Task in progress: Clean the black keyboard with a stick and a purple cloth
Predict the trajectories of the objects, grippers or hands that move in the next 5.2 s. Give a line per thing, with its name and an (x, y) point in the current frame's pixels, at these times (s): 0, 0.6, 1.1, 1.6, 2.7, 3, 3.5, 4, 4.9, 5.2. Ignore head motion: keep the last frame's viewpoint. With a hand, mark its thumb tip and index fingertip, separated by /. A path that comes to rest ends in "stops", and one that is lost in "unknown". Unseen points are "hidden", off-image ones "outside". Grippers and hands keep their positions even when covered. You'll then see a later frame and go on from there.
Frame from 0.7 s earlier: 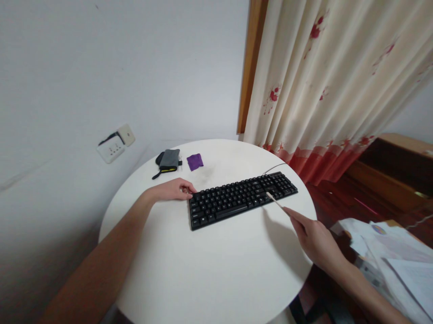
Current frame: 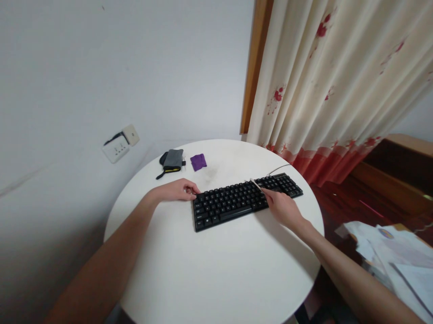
thin white brush stick: (260, 188) (270, 198) (281, 214) (279, 193) (268, 211) (275, 192) (261, 186) (275, 213) (265, 183) (271, 193)
left hand: (195, 199)/(199, 197) (195, 199)/(199, 197) (195, 199)/(199, 197) (190, 197)/(195, 196) (202, 182)/(201, 188) stops
right hand: (267, 195)/(261, 190) (282, 207)/(275, 201) (295, 226)/(284, 218) (290, 204)/(283, 197) (280, 228)/(272, 216) (283, 203)/(276, 196) (267, 195)/(263, 191) (288, 231)/(280, 218) (270, 189)/(265, 184) (279, 203)/(273, 195)

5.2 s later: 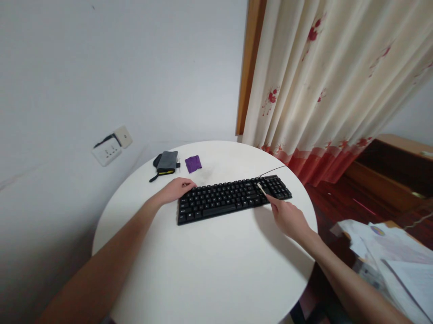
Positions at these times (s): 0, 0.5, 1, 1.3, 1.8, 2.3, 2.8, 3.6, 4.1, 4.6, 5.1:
thin white brush stick: (265, 193) (276, 216) (271, 185) (263, 182) (276, 205) (284, 219) (270, 180) (286, 213) (284, 182) (276, 187) (288, 204)
right hand: (273, 204)/(267, 196) (288, 232)/(280, 218) (277, 192)/(271, 185) (268, 187)/(262, 183) (287, 217)/(279, 206) (298, 234)/(288, 221) (276, 186)/(269, 181) (300, 227)/(290, 216) (291, 189)/(285, 183) (284, 194)/(278, 189) (300, 216)/(291, 206)

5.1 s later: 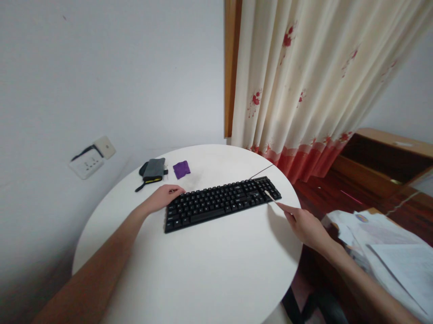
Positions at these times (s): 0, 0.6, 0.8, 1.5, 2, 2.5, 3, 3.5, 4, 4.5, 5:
thin white brush stick: (275, 202) (280, 214) (283, 199) (278, 200) (287, 218) (277, 186) (277, 193) (285, 205) (292, 218) (283, 187) (291, 206)
right hand: (287, 212)/(278, 204) (295, 228)/(286, 217) (293, 212)/(285, 202) (289, 212)/(282, 203) (302, 234)/(292, 221) (284, 194)/(279, 187) (285, 204)/(280, 197) (296, 218)/(288, 209) (308, 234)/(296, 222) (288, 193)/(283, 189) (300, 217)/(292, 210)

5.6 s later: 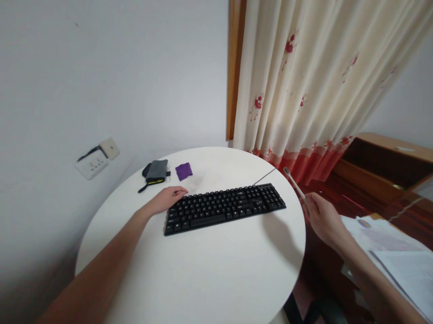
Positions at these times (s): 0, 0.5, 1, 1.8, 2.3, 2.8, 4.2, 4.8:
thin white brush stick: (296, 185) (256, 144) (253, 150) (250, 158) stops
purple cloth: (184, 171) (184, 171) (184, 171) (184, 171) (184, 171) (181, 174) (193, 189) (199, 189)
left hand: (187, 193)/(188, 194) (186, 193)/(188, 195) (185, 192)/(187, 195) (184, 194)/(187, 195) (183, 192)/(183, 200) (185, 200)/(186, 206) (192, 183)/(196, 178) (199, 188)/(201, 186)
right hand: (303, 197)/(298, 202) (259, 151)/(258, 154) unknown

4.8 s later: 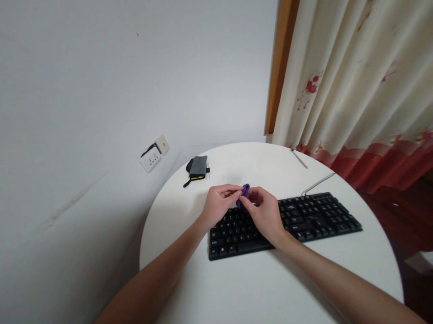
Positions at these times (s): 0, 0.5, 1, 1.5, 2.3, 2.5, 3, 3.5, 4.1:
purple cloth: (244, 193) (244, 201) (254, 198) (253, 198) (249, 192) (248, 194) (244, 201) (249, 191) (246, 190)
left hand: (243, 193)/(244, 189) (231, 182)/(234, 176) (244, 202)/(243, 181) (242, 198)/(248, 191) (237, 191)/(231, 173) (239, 197)/(234, 178) (240, 202)/(244, 194) (235, 190)/(237, 182) (230, 187)/(235, 179)
right hand: (243, 196)/(243, 194) (253, 192)/(249, 189) (259, 184)/(257, 177) (258, 185)/(259, 178) (262, 189)/(253, 170) (260, 190)/(250, 174) (261, 198)/(241, 188) (261, 188)/(256, 173) (264, 187)/(256, 186)

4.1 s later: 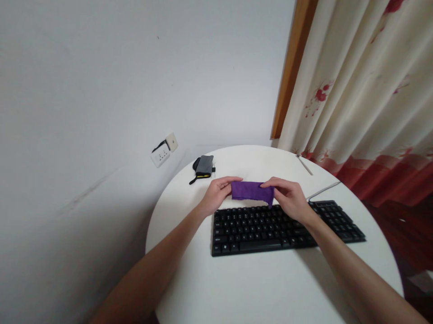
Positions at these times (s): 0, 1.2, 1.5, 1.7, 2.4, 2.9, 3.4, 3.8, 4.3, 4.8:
black keyboard: (285, 227) (285, 227) (286, 227) (296, 228) (308, 230) stops
purple cloth: (252, 191) (258, 196) (268, 189) (269, 189) (235, 221) (236, 218) (238, 222) (250, 203) (240, 222) (242, 213)
left hand: (236, 187)/(241, 180) (239, 198)/(241, 193) (224, 212)/(222, 213) (232, 216)/(231, 216) (230, 220)/(235, 217) (230, 219)/(233, 218) (232, 221)/(235, 218) (234, 227)/(239, 218) stops
right hand: (270, 189)/(261, 188) (256, 192)/(258, 197) (266, 186)/(266, 188) (267, 187)/(266, 188) (242, 222)/(233, 224) (240, 221)/(230, 221) (244, 223)/(233, 224) (251, 205)/(243, 204) (242, 223)/(234, 225) (245, 217)/(237, 217)

